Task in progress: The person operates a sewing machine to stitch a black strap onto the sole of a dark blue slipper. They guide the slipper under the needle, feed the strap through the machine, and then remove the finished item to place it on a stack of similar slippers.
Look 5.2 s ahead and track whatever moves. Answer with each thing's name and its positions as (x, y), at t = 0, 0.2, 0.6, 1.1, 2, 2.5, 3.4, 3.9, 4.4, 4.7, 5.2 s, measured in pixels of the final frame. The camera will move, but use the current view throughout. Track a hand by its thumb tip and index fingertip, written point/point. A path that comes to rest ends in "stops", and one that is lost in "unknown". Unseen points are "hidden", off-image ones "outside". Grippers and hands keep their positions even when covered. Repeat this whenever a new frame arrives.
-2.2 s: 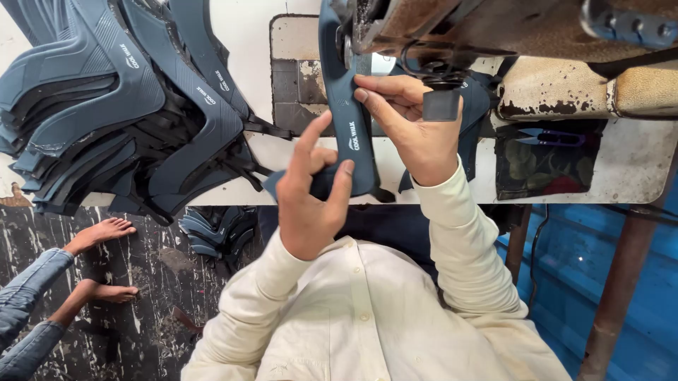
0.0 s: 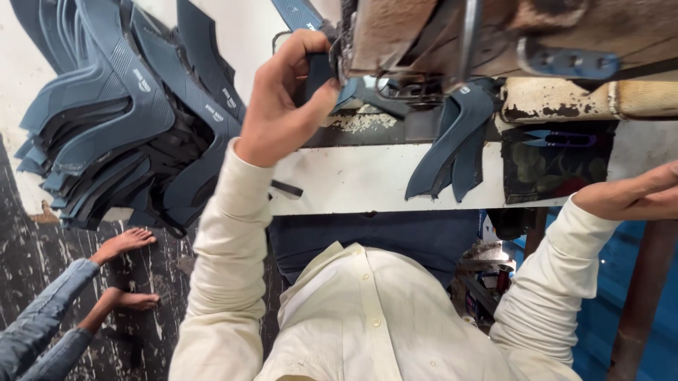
blue V-shaped slipper upper: (320, 69) (325, 57) (311, 76) (332, 89) (318, 31) (275, 30) stops
blue V-shaped slipper upper: (461, 119) (461, 119) (461, 119) (461, 119) (487, 131) (364, 154) (341, 141) (340, 92) (340, 59) (339, 62) (328, 53)
left hand: (336, 85)/(333, 54) (334, 72)/(338, 46) (330, 77)/(325, 70) (343, 104)/(327, 68) (333, 92)/(317, 45) (347, 138)/(323, 97) (339, 159)/(317, 109) (333, 95)/(316, 42) (343, 65)/(335, 18) (346, 78)/(346, 54) (339, 67)/(340, 43)
right hand: (670, 170)/outside (674, 167)/(677, 152) (456, 138)/(453, 123) (362, 108)/(358, 91) (467, 125)/(499, 100) (378, 133)/(389, 95) (367, 108)/(363, 93) (363, 103)/(361, 88) (380, 104)/(382, 89) (577, 126)/(563, 120) outside/(667, 160)

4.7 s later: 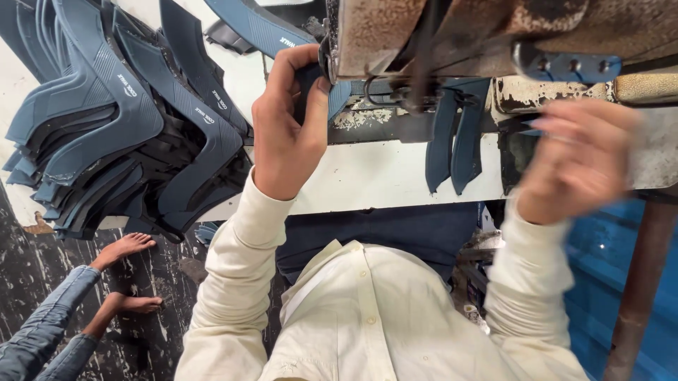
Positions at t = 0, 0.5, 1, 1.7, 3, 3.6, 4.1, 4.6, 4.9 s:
blue V-shaped slipper upper: (312, 69) (301, 58) (300, 62) (309, 98) (284, 46) (252, 32) stops
blue V-shaped slipper upper: (441, 132) (441, 132) (441, 132) hidden (469, 174) (339, 168) (342, 158) (325, 126) (321, 92)
left hand: (324, 82)/(322, 58) (316, 71)/(315, 46) (313, 79)/(315, 57) (320, 107)/(312, 83) (306, 89)/(292, 37) (322, 130)/(302, 96) (339, 145)/(295, 85) (315, 140)/(297, 87) (313, 93)/(298, 35)
right hand: (563, 125)/(550, 118) (670, 149)/(659, 151) (667, 165)/(674, 146) (339, 115)/(336, 98) (449, 167)/(485, 142) (348, 123)/(349, 97) (350, 111)/(345, 93) (352, 111)/(346, 93) (351, 105)/(348, 89)

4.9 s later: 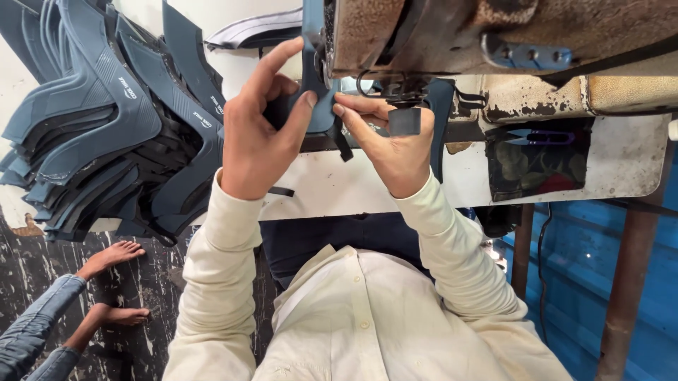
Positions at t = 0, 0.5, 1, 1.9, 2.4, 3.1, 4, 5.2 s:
blue V-shaped slipper upper: (316, 95) (297, 75) (283, 61) (283, 81) (289, 109) (293, 70) (217, 73) (217, 73)
blue V-shaped slipper upper: (441, 111) (441, 111) (441, 111) (441, 111) (441, 111) (422, 157) (331, 180) (333, 171)
left hand: (309, 97)/(296, 42) (313, 88)/(307, 53) (304, 64)/(306, 45) (307, 85)/(302, 76) (315, 111)/(303, 78) (314, 132)/(286, 74) (321, 151)/(300, 111) (340, 186)/(299, 137)
right hand: (346, 110)/(342, 95) (369, 111)/(364, 98) unknown

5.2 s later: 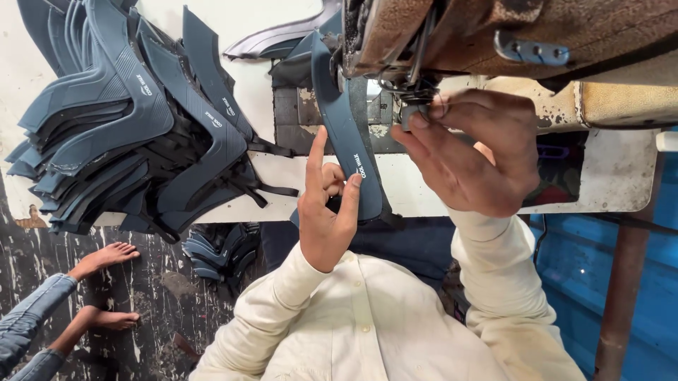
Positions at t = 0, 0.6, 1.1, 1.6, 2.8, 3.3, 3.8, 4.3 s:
blue V-shaped slipper upper: (355, 159) (350, 164) (336, 146) (335, 102) (313, 78) (321, 89) (318, 77) (327, 102)
left hand: (355, 179)/(318, 129) (355, 189)/(321, 140) (330, 166)/(314, 118) (323, 106)/(315, 52) (322, 84)/(324, 67) (333, 100)/(333, 73) (331, 81)/(331, 68) (335, 109)/(328, 79)
right hand: (398, 127)/(419, 120) (363, 124)/(386, 107) (359, 117)/(355, 103) (355, 116)/(354, 102) unknown

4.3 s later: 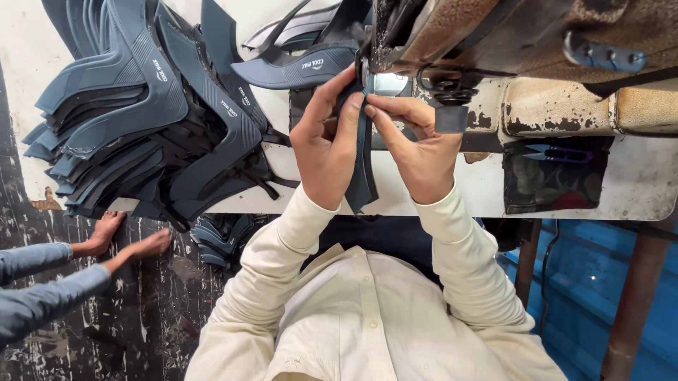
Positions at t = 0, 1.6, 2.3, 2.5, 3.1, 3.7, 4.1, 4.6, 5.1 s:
blue V-shaped slipper upper: (350, 90) (332, 43) stops
large stack of blue slipper uppers: (117, 114) (117, 114) (131, 123) (126, 122) (125, 112) (140, 114) (144, 95) (249, 155) (543, 277)
left hand: (357, 98)/(352, 67) (267, 170)/(235, 148) (158, 146)/(61, 86) (172, 177)/(71, 100) (124, 162)/(72, 101) (162, 185)/(73, 84) (157, 156)/(76, 70) (266, 224)/(167, 173) (432, 304)/(484, 264)
right hand: (374, 114)/(373, 98) (374, 179)/(381, 185) (380, 184)/(388, 192) (380, 183)/(389, 192) (378, 180)/(388, 188) (380, 174)/(388, 180) (377, 174)/(386, 179) (343, 272)/(341, 172) (498, 269)/(486, 210)

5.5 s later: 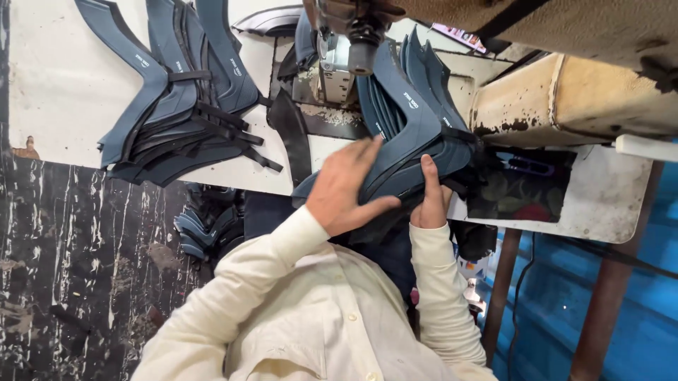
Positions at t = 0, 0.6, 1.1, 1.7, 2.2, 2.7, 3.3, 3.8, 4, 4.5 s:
large stack of blue slipper uppers: (413, 138) (416, 133) (392, 106) (308, 69) stops
small stack of blue slipper uppers: (180, 106) (180, 106) (180, 106) (182, 101) (189, 113) (219, 139) (433, 174) (394, 127) stops
blue slipper upper with black underside: (292, 138) (316, 131) (143, 69) (145, 68) hidden hidden hidden hidden hidden hidden
blue V-shaped slipper upper: hidden hidden hidden hidden hidden hidden hidden (384, 196) (391, 199) (544, 293)
left hand: (395, 203)/(377, 135) (328, 164)/(310, 164) (149, 97)/(131, 99) (201, 161)/(148, 83) (194, 166)/(139, 105) (256, 192)/(200, 147) (366, 195)/(390, 158) (371, 178)/(355, 114) (371, 182)/(352, 102) (383, 182)/(351, 120)
right hand: (427, 161)/(429, 150) (443, 151)/(450, 135) (461, 151)/(458, 143) (491, 149)/(479, 158) (335, 158)/(338, 155) (250, 140)/(255, 114) (421, 169)/(421, 151) (446, 145)/(451, 151) (375, 205)/(411, 195) (537, 309)/(540, 301)

